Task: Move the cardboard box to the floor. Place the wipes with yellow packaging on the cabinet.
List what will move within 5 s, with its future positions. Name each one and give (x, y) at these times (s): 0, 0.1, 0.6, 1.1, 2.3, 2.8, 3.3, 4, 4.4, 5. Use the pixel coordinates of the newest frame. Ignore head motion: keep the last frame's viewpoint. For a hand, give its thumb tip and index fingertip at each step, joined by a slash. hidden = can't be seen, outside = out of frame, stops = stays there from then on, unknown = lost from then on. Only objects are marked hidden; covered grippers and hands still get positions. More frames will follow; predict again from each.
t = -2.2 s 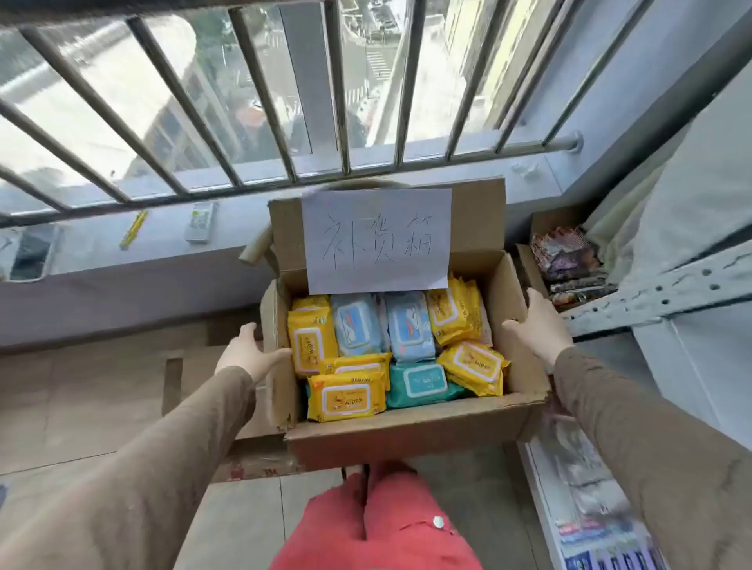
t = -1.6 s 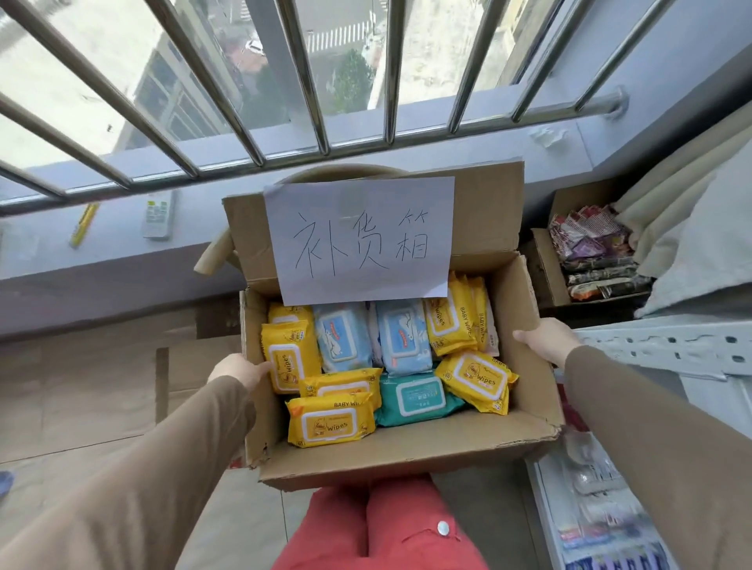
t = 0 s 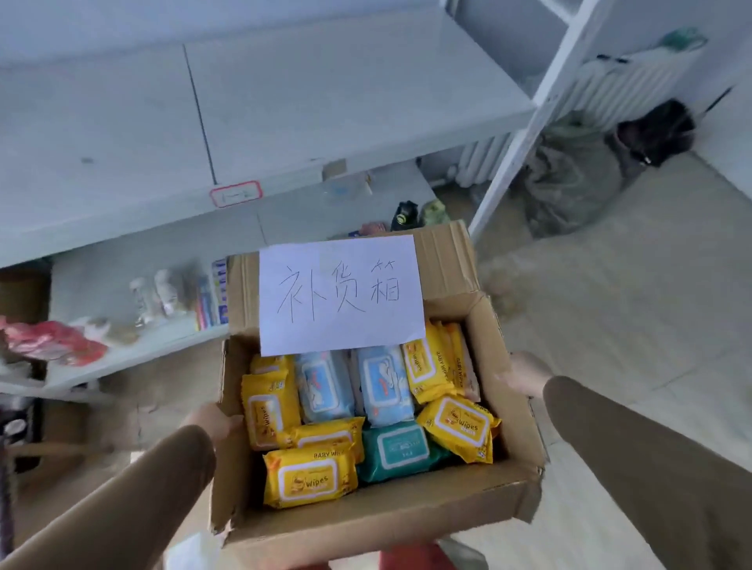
cardboard box with paper sign: (374, 405) (411, 387) (488, 315) (494, 299) (483, 292) stops
yellow wipes pack: (269, 411) (269, 411) (269, 411) (269, 411) (269, 411) (431, 315) (442, 296) (231, 261) (61, 224) outside
yellow wipes pack: (310, 476) (310, 476) (310, 476) (310, 476) (310, 476) (471, 328) (496, 303) (333, 184) (133, 125) outside
left hand: (242, 421)/(228, 423) (291, 390)/(277, 395) (397, 303)/(389, 311) (432, 309)/(428, 319) (449, 293)/(439, 272) (446, 288)/(457, 281) (451, 282)/(450, 271) (244, 234)/(222, 230) outside outside
right hand: (499, 370)/(508, 370) (535, 359)/(543, 363) (592, 289)/(606, 297) (570, 265)/(578, 271) (518, 270)/(514, 258) (482, 329)/(477, 316) (505, 301)/(500, 293) (344, 179)/(338, 163) (138, 108)/(142, 100) outside

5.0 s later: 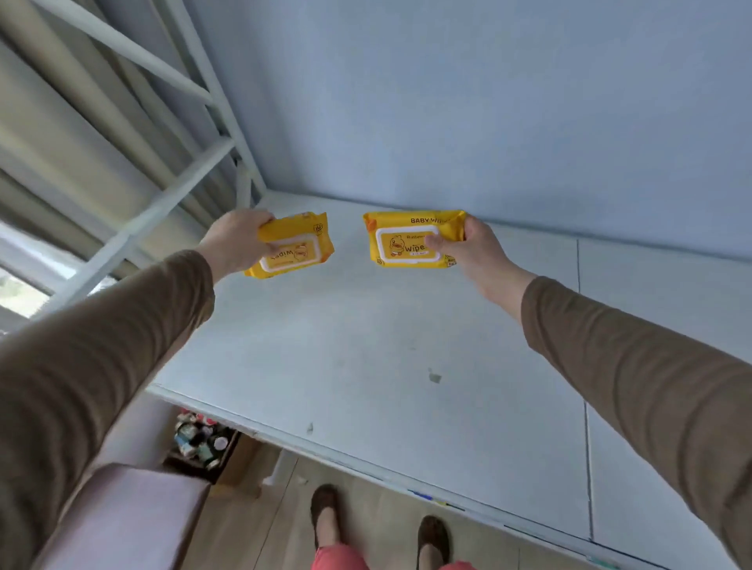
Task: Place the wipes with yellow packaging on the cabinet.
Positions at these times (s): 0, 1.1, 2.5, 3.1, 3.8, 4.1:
yellow wipes pack: (289, 244) (295, 179) hidden hidden hidden hidden
yellow wipes pack: (414, 240) (349, 183) hidden hidden hidden hidden
left hand: (277, 249)/(272, 236) (295, 192)/(293, 168) outside outside outside outside
right hand: (423, 238)/(431, 224) (362, 197)/(377, 188) outside outside outside outside

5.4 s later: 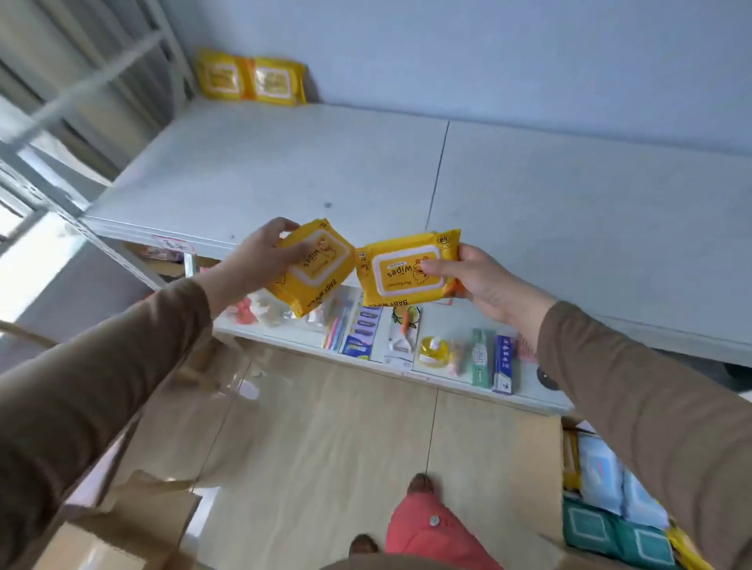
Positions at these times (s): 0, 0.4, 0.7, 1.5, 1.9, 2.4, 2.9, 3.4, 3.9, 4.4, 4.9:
yellow wipes pack: (311, 266) (238, 163) (213, 112) (221, 86) (218, 82) stops
yellow wipes pack: (408, 268) (330, 152) (302, 109) (270, 92) (275, 92) stops
yellow wipes pack: (710, 553) (710, 553) (710, 553) (710, 553) (710, 553) (710, 553) (710, 553) (710, 553) (710, 553) (711, 550) (690, 543)
left hand: (317, 242)/(305, 232) (245, 164)/(234, 156) (213, 115)/(201, 105) (221, 89)/(218, 72) (218, 85)/(219, 61) (302, 133)/(312, 114) (485, 289)/(506, 268) (612, 415)/(625, 401) (648, 469)/(654, 459) (672, 491)/(687, 478) (681, 479)/(696, 481)
right hand: (421, 267)/(421, 256) (335, 151)/(337, 139) (302, 109)/(311, 102) (272, 98)/(281, 84) (275, 104)/(300, 93) (345, 151)/(363, 138) (535, 343)/(547, 334) (677, 479)/(694, 475) (726, 541)/(734, 534) (734, 569)/outside (698, 532)/(704, 547)

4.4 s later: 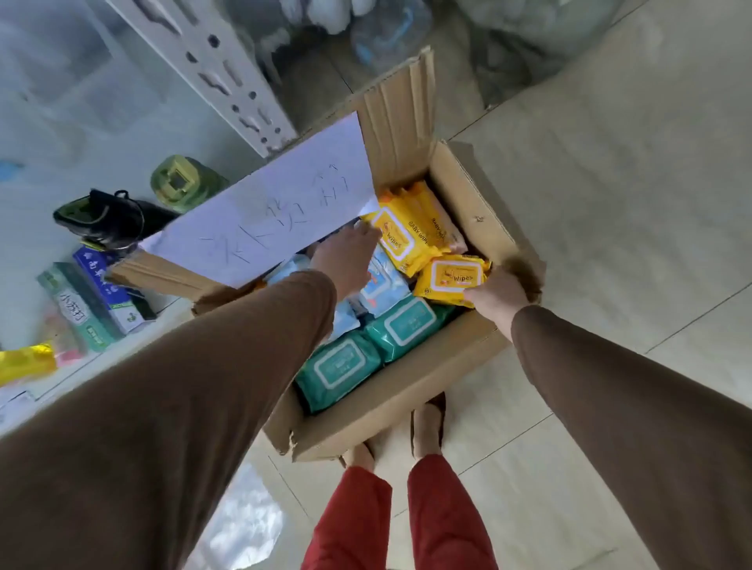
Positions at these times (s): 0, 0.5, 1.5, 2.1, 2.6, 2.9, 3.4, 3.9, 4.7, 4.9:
yellow wipes pack: (399, 234) (408, 237) outside hidden hidden hidden hidden hidden hidden hidden
yellow wipes pack: (452, 279) (449, 275) outside hidden hidden hidden hidden hidden hidden hidden
left hand: (365, 271)/(374, 235) (388, 230)/(404, 216) outside unknown
right hand: (466, 292)/(479, 286) (439, 266)/(458, 270) outside unknown

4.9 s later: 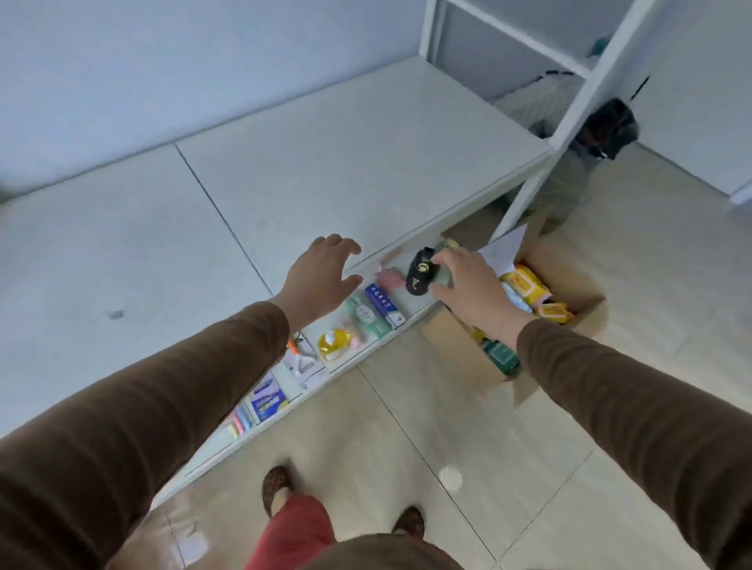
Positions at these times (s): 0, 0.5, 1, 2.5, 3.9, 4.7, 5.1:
yellow wipes pack: (526, 286) (526, 286) (526, 286) (530, 289) (335, 344) outside outside
yellow wipes pack: (539, 273) (539, 273) (539, 273) (528, 276) (408, 275) outside outside
left hand: (359, 274)/(358, 249) (486, 284)/(481, 272) (520, 295)/(514, 286) (528, 291)/(524, 282) (342, 354)/(321, 353) outside outside
right hand: (435, 283)/(436, 262) (539, 286)/(542, 276) (566, 291)/(564, 286) (528, 285)/(535, 286) (418, 275)/(414, 268) outside outside

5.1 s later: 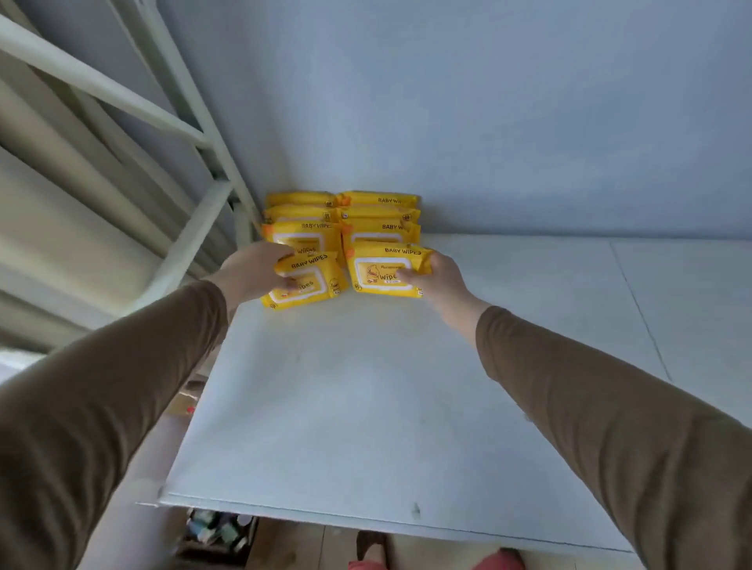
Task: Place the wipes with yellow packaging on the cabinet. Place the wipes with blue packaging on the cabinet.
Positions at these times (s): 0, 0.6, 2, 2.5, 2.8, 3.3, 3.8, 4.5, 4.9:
yellow wipes pack: (303, 280) (261, 240) hidden hidden hidden hidden hidden hidden outside
yellow wipes pack: (391, 269) (350, 246) hidden hidden hidden hidden hidden hidden outside
left hand: (299, 286)/(292, 255) (302, 270)/(300, 234) outside outside outside outside outside outside outside
right hand: (394, 274)/(400, 262) (389, 260)/(407, 254) outside outside outside outside outside outside outside

